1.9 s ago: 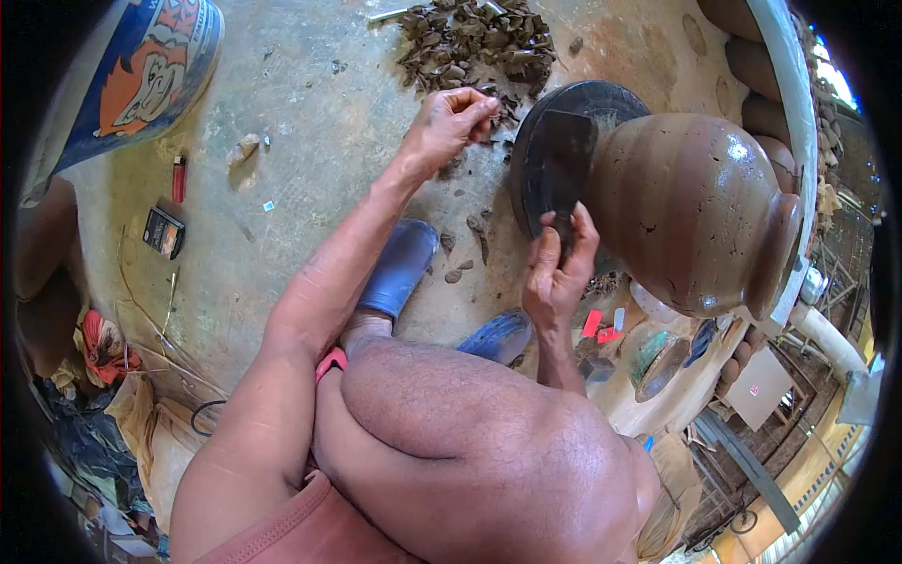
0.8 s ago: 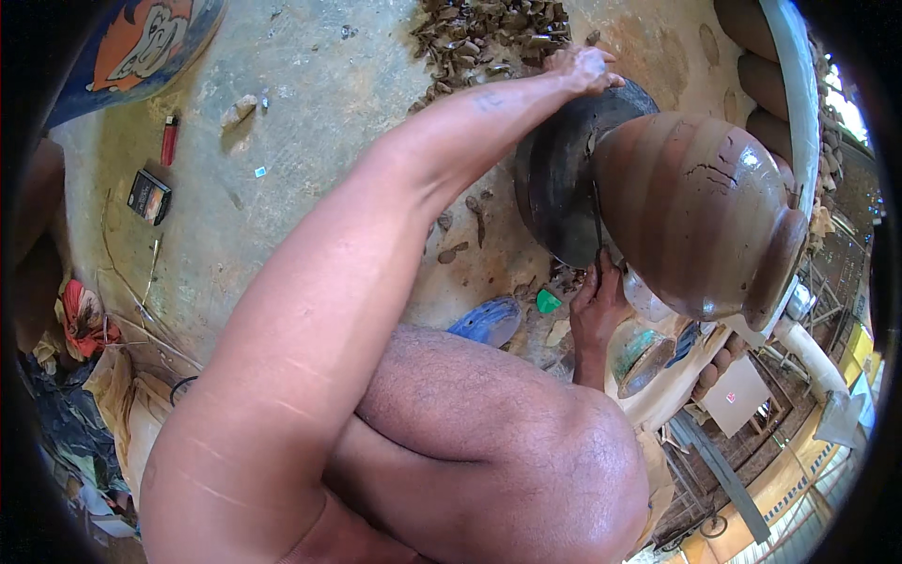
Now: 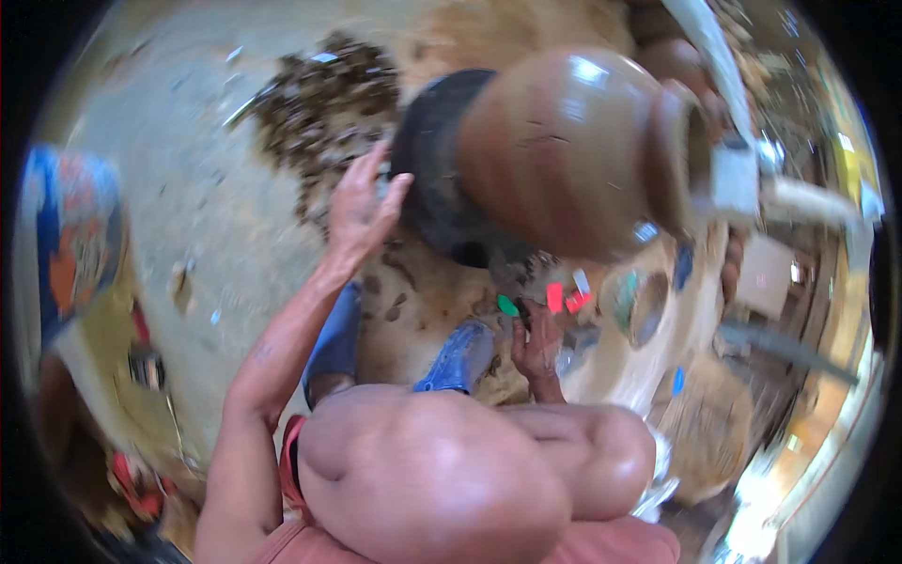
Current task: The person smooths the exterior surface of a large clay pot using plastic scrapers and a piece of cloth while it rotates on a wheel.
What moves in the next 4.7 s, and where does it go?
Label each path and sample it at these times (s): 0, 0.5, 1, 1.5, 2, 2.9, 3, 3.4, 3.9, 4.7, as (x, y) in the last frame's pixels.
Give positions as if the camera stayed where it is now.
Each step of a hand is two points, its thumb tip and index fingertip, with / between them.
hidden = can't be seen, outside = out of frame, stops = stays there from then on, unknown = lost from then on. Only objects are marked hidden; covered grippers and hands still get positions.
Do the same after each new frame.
large brown clay pot: (581, 152) (550, 139) (493, 102) (418, 84) (420, 111) (452, 44) (478, 66) (514, 129) (568, 156) (529, 126)
black pottery wheel: (448, 166) (465, 228) (462, 198) (429, 186) (444, 201) (409, 152) (425, 165) (453, 195) (476, 201) (454, 193)
dark metal putty knife: (519, 302) (530, 363) stops
red plastic scraper: (578, 300) (578, 300) (566, 296) (640, 248) (604, 226) (533, 150) (529, 157) (524, 181) (534, 187) (526, 187)
left hand: (404, 178)/(386, 147) (370, 155)/(361, 143) (329, 156)/(330, 143) (272, 182)/(280, 166) (282, 208)/(290, 188) (306, 127)/(321, 107) (341, 122)/(342, 105) (366, 156)/(360, 168) (389, 200)/(378, 217) (367, 173)/(363, 179)
right hand: (518, 320)/(525, 299) (529, 384)/(539, 376) (568, 293)/(573, 300) (640, 251)/(640, 249) (604, 229)/(602, 230) (532, 179)/(531, 168) (527, 187)/(526, 175) (521, 204)/(526, 186) (531, 207)/(541, 185) (525, 208)/(533, 188)

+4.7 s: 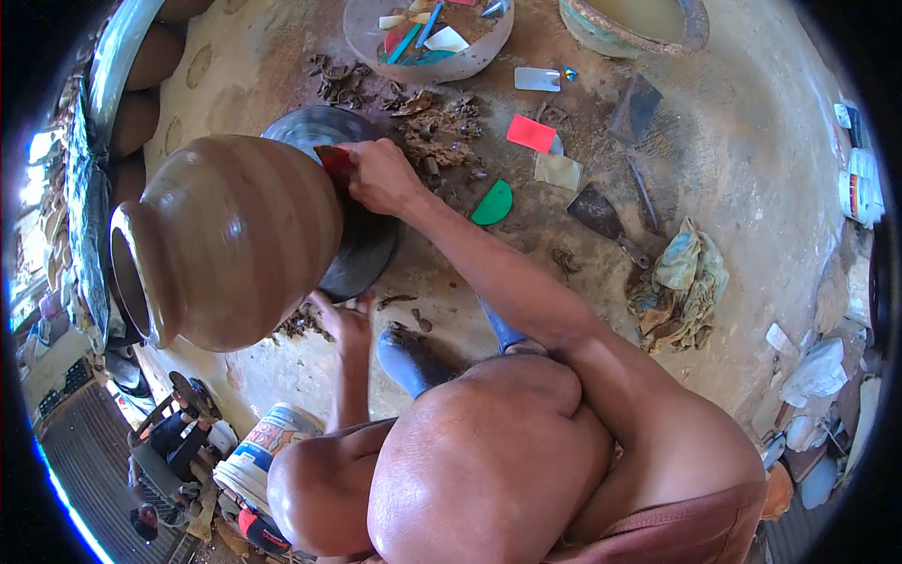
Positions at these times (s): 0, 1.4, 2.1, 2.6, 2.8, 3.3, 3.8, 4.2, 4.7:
large brown clay pot: (230, 243) (214, 273) (222, 259) (224, 260) (225, 257) (211, 259) (219, 261) (222, 251) (218, 265)
black pottery wheel: (352, 214) (333, 224) (340, 221) (344, 218) (346, 219) (329, 218) stops
red plastic scraper: (335, 165) (310, 166) (319, 160) (322, 163) (330, 158) (312, 171) (324, 165) (323, 171) (310, 170)
left hand: (313, 287)/(331, 274) (269, 282)/(283, 272) (347, 286)/(378, 274) (348, 287)/(378, 272) (285, 288)/(308, 267) (280, 289)/(302, 269) (276, 288)/(293, 273) (284, 290)/(312, 279) (280, 299)/(296, 280)
right hand: (353, 177)/(334, 161) (332, 182)/(320, 168) (343, 174)/(326, 160) (343, 182)/(326, 161) (353, 170)/(337, 156) (332, 188)/(318, 169) (347, 183)/(329, 165) (343, 180)/(330, 166) (335, 174)/(320, 164)

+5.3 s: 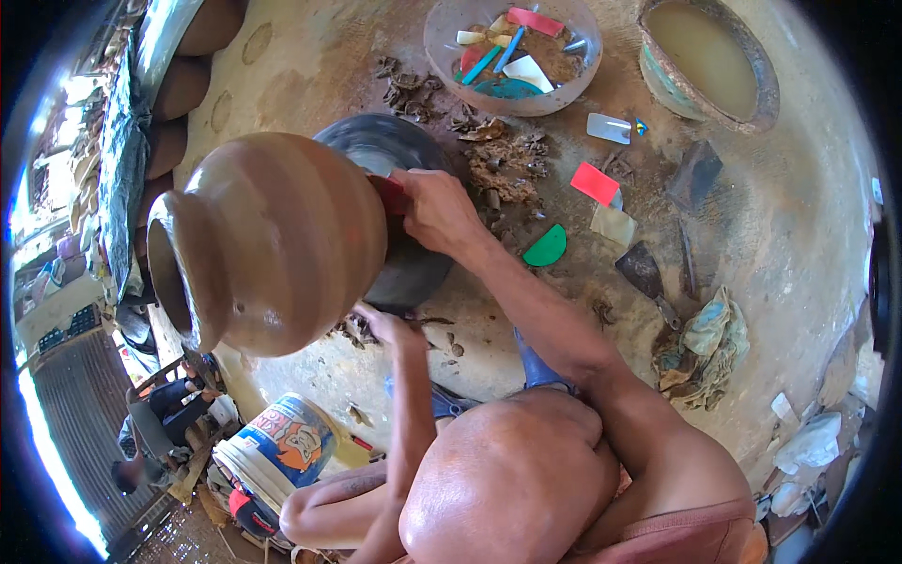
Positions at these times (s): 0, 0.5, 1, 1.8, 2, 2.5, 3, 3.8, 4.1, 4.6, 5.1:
large brown clay pot: (268, 245) (258, 254) (256, 246) (251, 249) (262, 243) (276, 241) (279, 233) (272, 244) (274, 236) (243, 258) (257, 246)
black pottery wheel: (395, 223) (389, 225) (384, 225) (383, 224) (392, 222) (410, 215) (408, 216) (403, 218) (401, 216) (372, 225) (387, 220)
red plastic scraper: (389, 195) (383, 197) (378, 200) (370, 187) (380, 190) (395, 187) (392, 182) (382, 192) (379, 187) (345, 205) (359, 194)
left hand: (350, 302)/(371, 291) (358, 311)/(381, 296) (376, 303)/(405, 291) (315, 293)/(327, 279) (384, 303)/(420, 291) (426, 293)/(451, 286) (422, 290)/(453, 287) (346, 301)/(363, 284) (338, 292)/(358, 282) (307, 304)/(318, 287) (319, 295)/(330, 275)
right hand: (412, 211)/(400, 194) (407, 210)/(396, 192) (405, 216)/(392, 197) (408, 209)/(394, 190) (408, 214)/(395, 195) (424, 211)/(411, 189) (416, 209)/(404, 185) (417, 219)/(401, 200) (417, 210)/(401, 192) (389, 233)/(369, 211) (399, 228)/(378, 199)

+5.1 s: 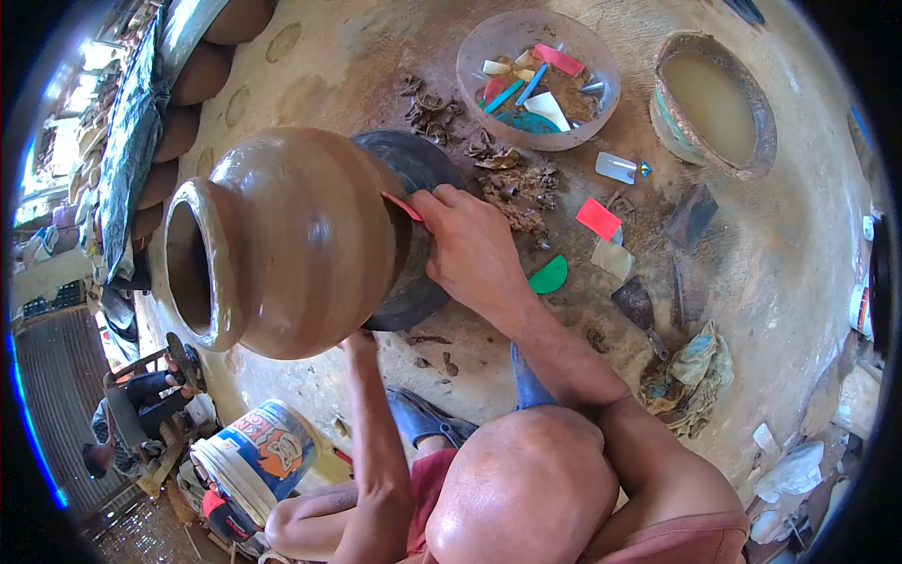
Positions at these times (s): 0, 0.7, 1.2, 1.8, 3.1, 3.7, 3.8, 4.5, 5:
large brown clay pot: (282, 243) (295, 246) (298, 238) (290, 239) (299, 234) (289, 245) (275, 250) (305, 236) (304, 241)
black pottery wheel: (411, 237) (422, 243) (423, 249) (422, 240) (429, 230) (419, 233) (408, 235) (435, 230) (435, 230)
red plastic scraper: (403, 207) (406, 216) (409, 225) (428, 172) (398, 168) (384, 187) (366, 193) (399, 188) (395, 192)
left hand: (337, 300)/(349, 283) (416, 314)/(441, 312) (410, 310)/(436, 303) (321, 290)/(334, 277) (386, 309)/(416, 303) (345, 306)/(364, 293) (350, 307)/(364, 291) (399, 306)/(426, 299) (391, 303)/(413, 297)
right hand: (435, 244)/(420, 214) (445, 248)/(427, 219) (448, 257)/(427, 225) (451, 200)/(438, 173) (439, 177)/(408, 159) (434, 203)/(403, 182) (439, 208)/(405, 186) (449, 208)/(414, 185) (446, 211)/(413, 187)

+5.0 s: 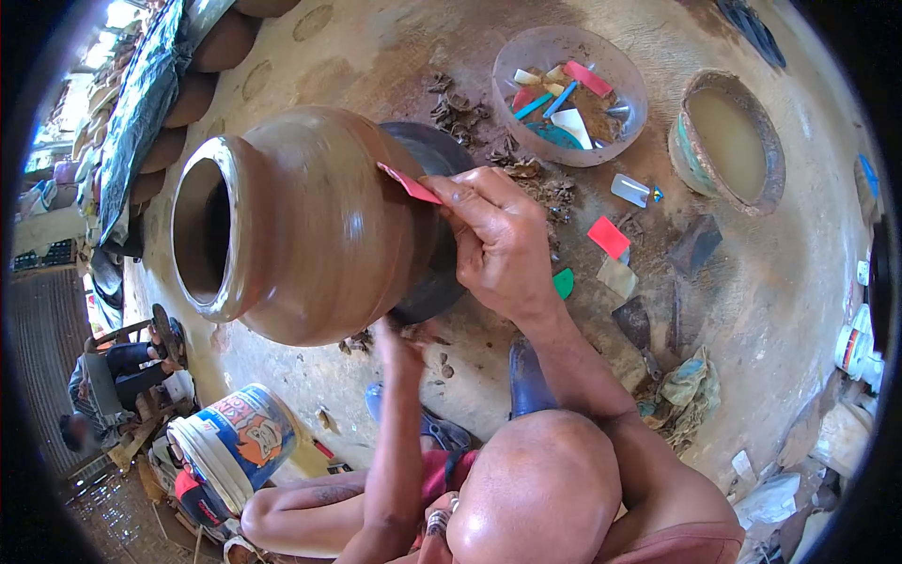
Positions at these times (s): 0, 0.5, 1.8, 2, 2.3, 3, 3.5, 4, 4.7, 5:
large brown clay pot: (293, 227) (299, 220) (323, 213) (323, 219) (323, 220) (314, 213) stops
black pottery wheel: (428, 228) (431, 226) (453, 235) (455, 237) (456, 240) (445, 240) (457, 243) (453, 247) (454, 269) (447, 266)
red plastic scraper: (409, 183) (401, 174) (383, 182) (374, 196) (377, 198) (345, 200) (343, 212) (343, 215) (345, 243) (338, 249)
left hand: (378, 300)/(400, 296) (355, 303)/(371, 295) (426, 301)/(442, 301) (346, 299)/(354, 291) (424, 303)/(444, 302) (340, 299)/(355, 286) (341, 303)/(355, 293) (350, 300)/(372, 284) (407, 300)/(432, 292) (355, 301)/(379, 284)
right hand: (458, 209)/(430, 180) (443, 209)/(409, 167) (449, 215)/(378, 172) (432, 223)/(356, 185) (447, 212)/(370, 183) (428, 218)/(340, 187) (418, 228)/(331, 198) (427, 224)/(336, 197) (418, 254)/(342, 226) (419, 244)/(324, 231)

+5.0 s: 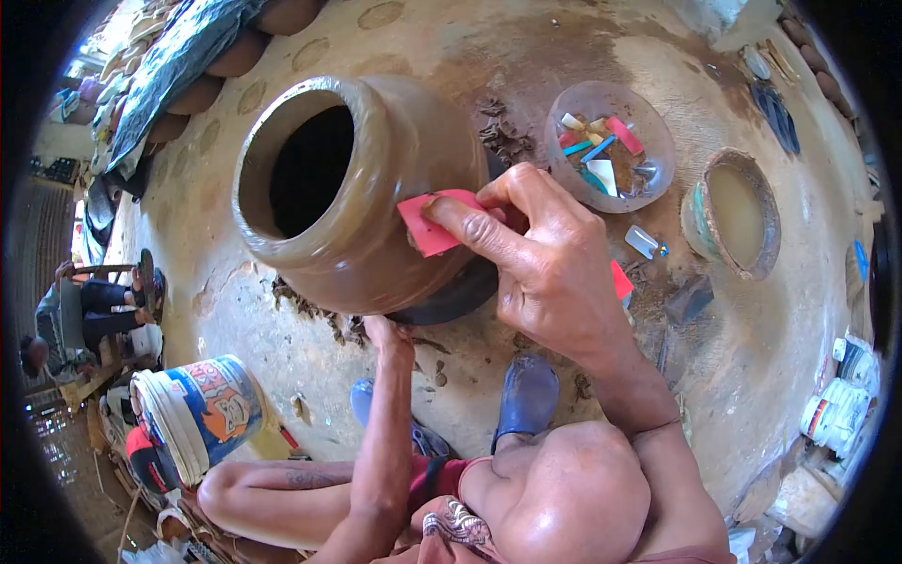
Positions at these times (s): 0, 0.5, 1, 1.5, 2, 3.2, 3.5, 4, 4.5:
large brown clay pot: (358, 196) (364, 191) (356, 195) (353, 193) (344, 200) (324, 197) (305, 200) (320, 200) (329, 198)
black pottery wheel: (468, 279) (473, 272) (471, 274) (468, 279) (476, 216) (457, 221) (437, 223) (450, 236) (457, 235)
red plastic scraper: (437, 221) (442, 224) (442, 224) (451, 231) (454, 248) (443, 281) (422, 306) (540, 226) (551, 240)
left hand: (374, 291)/(397, 282) (382, 291)/(411, 283) (372, 284)/(387, 276) (374, 287)/(395, 279) (374, 284)/(395, 275) (365, 284)/(384, 276) (355, 278)/(368, 269) (352, 286)/(363, 281) (358, 288)/(366, 284)
right hand: (506, 239)/(437, 200) (512, 246)/(444, 204) (519, 252)/(448, 208) (515, 258)/(463, 215) (498, 273)/(460, 231) (471, 309)/(451, 270) (479, 314)/(464, 284) (559, 250)/(556, 236) (565, 261)/(563, 249)

